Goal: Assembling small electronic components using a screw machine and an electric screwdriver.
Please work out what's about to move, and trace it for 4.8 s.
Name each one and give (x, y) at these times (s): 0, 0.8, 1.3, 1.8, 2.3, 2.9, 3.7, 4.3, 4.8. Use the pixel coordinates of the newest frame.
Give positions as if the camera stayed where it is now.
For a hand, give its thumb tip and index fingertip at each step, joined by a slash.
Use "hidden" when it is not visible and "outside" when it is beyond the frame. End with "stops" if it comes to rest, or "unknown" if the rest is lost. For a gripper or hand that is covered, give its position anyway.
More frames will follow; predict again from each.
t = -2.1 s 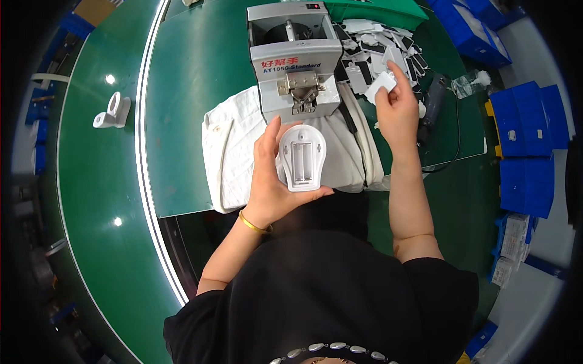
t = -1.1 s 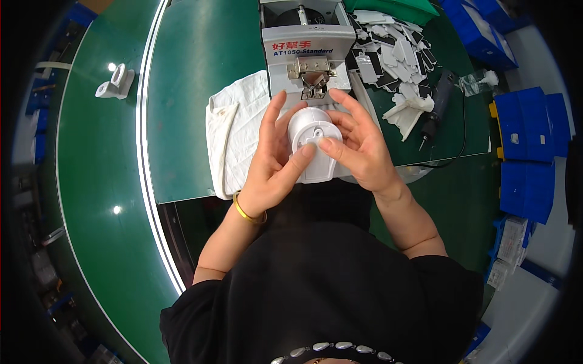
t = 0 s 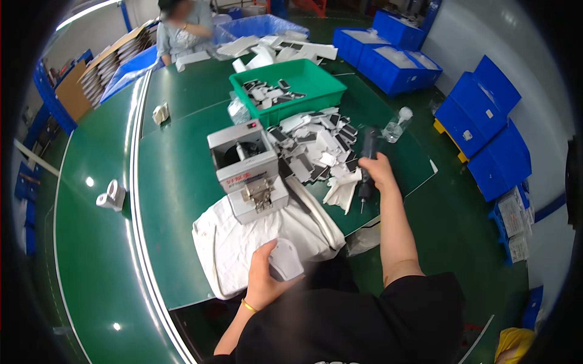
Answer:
white plastic toilet-shaped housing: (285, 259) (282, 262) (281, 262) (281, 264) (280, 264) (279, 264) (261, 268) (116, 264) (107, 259)
dark gray electric screwdriver: (368, 162) (261, 142) (283, 171) (314, 227) (316, 226) (314, 224) (372, 161) (370, 157) (369, 154)
left hand: (298, 277)/(274, 243) (303, 279)/(299, 254) (300, 279)/(298, 254) (299, 281)/(296, 256) (299, 280)/(296, 255) (297, 280)/(295, 256) (271, 275)/(281, 264) (130, 263)/(127, 271) (133, 271)/(121, 270)
right hand: (360, 160)/(366, 155) (244, 167)/(253, 134) (264, 177)/(266, 143) (281, 243)/(276, 203) (278, 244)/(274, 210) (271, 244)/(265, 208) (363, 152)/(364, 149) (339, 152)/(342, 139) (280, 217)/(275, 210)

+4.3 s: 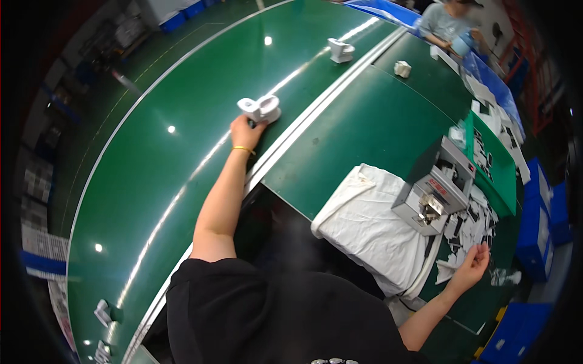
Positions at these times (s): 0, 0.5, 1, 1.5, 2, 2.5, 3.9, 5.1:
white plastic toilet-shaped housing: (261, 110) (275, 101) stops
right hand: (475, 247)/(483, 243) (415, 239)/(418, 231) unknown

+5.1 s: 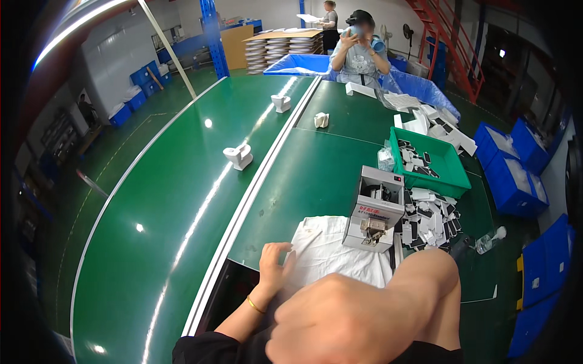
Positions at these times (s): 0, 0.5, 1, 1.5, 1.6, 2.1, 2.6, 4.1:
left hand: (292, 254)/(290, 247) (280, 245)/(277, 240) (284, 252)/(282, 249) stops
right hand: outside (323, 338)/(367, 325) (301, 278)/(309, 286) (294, 285)/(300, 287) (293, 286)/(300, 288) (291, 286)/(301, 290) (290, 285)/(301, 290) (296, 282)/(307, 288)

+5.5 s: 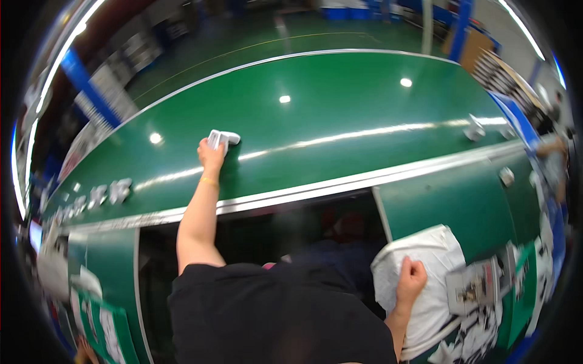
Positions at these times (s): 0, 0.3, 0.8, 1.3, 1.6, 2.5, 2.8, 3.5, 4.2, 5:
white plastic toilet-shaped housing: (222, 139) (382, 189) (412, 306) (434, 297) (428, 307) (420, 308) (424, 301) (416, 306) (420, 306) (414, 312)
white battery cover: hidden hidden hidden hidden hidden (443, 333) (431, 318) (413, 309) (413, 311) (403, 314)
left hand: (223, 143)/(205, 137) (338, 190)/(346, 164) (391, 302)/(425, 283) (405, 314)/(442, 275) (395, 317)/(436, 281) (388, 326)/(440, 286) (398, 322)/(445, 285) (391, 323)/(441, 297) (406, 319)/(441, 284) (387, 326)/(427, 297)
right hand: (406, 257)/(404, 272) (393, 258)/(392, 265) (388, 314)/(411, 300) (403, 312)/(418, 315) (459, 333)/(459, 337) (445, 335)/(460, 331) (433, 320)/(452, 313) (419, 312)/(446, 303) (423, 312)/(450, 307) outside

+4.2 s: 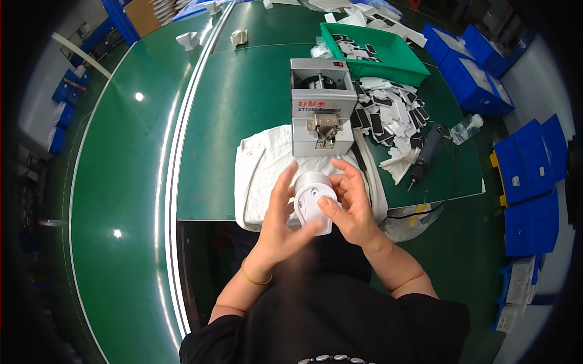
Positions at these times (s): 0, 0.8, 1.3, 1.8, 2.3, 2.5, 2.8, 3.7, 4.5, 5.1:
white plastic toilet-shaped housing: (314, 203) (321, 207) (322, 208) (321, 211) (320, 212) (322, 212) (324, 209) (325, 211) (324, 210) (327, 207)
white battery cover: (316, 214) (323, 213) (324, 214) (322, 216) (323, 219) (324, 219) (326, 218) stops
dark gray electric screwdriver: (426, 153) (425, 153) (428, 154) (446, 167) (452, 165) (455, 144) (387, 65) (324, 74) (309, 132) (285, 130)
left hand: (324, 224)/(296, 171) (333, 233)/(312, 181) (334, 231)/(318, 185) (331, 232)/(317, 187) (332, 234)/(331, 202) (333, 234)/(336, 207) (334, 233)/(337, 203) stops
right hand: (322, 203)/(333, 160) (419, 145)/(439, 143) (429, 141)/(433, 143) (455, 154)/(442, 149) (458, 164)/(457, 142) (453, 154)/(462, 121) (362, 106)/(396, 47) (333, 97)/(342, 70) (332, 172)/(347, 139) (327, 166)/(338, 138)

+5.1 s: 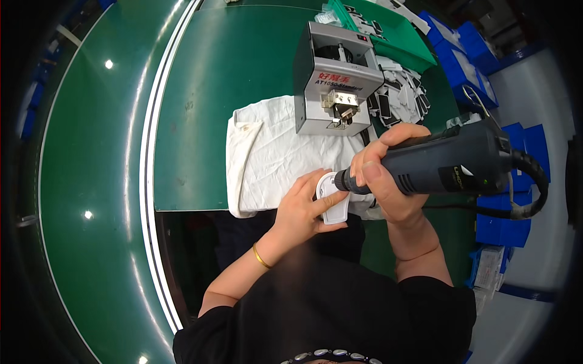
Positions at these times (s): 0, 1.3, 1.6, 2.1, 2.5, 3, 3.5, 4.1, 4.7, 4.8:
white plastic toilet-shaped housing: (332, 197) (325, 193) (325, 194) (326, 197) (327, 197) (322, 197) (295, 190) (266, 168) (221, 65) (224, 60)
white battery cover: (334, 208) (327, 200) (327, 203) (328, 205) (328, 205) (324, 203) hidden hidden hidden hidden
dark gray electric screwdriver: (424, 166) (521, 221) (460, 152) (435, 146) (433, 146) (472, 156) stops
left hand: (339, 222)/(346, 193) (333, 215)/(341, 188) (334, 217)/(342, 190) (334, 219)/(342, 190) (335, 219)/(343, 190) (333, 223)/(324, 172) (294, 216)/(257, 163) (251, 187)/(244, 165) (216, 83)/(208, 74) (225, 77)/(215, 69)
right hand: (364, 167)/(384, 137) (424, 137)/(434, 113) (433, 126)/(438, 125) (421, 131)/(423, 130) (423, 129)/(433, 129) (406, 138)/(417, 126) (308, 216)/(308, 168) (287, 203)/(294, 163) (281, 199)/(280, 188) (282, 200)/(281, 188)

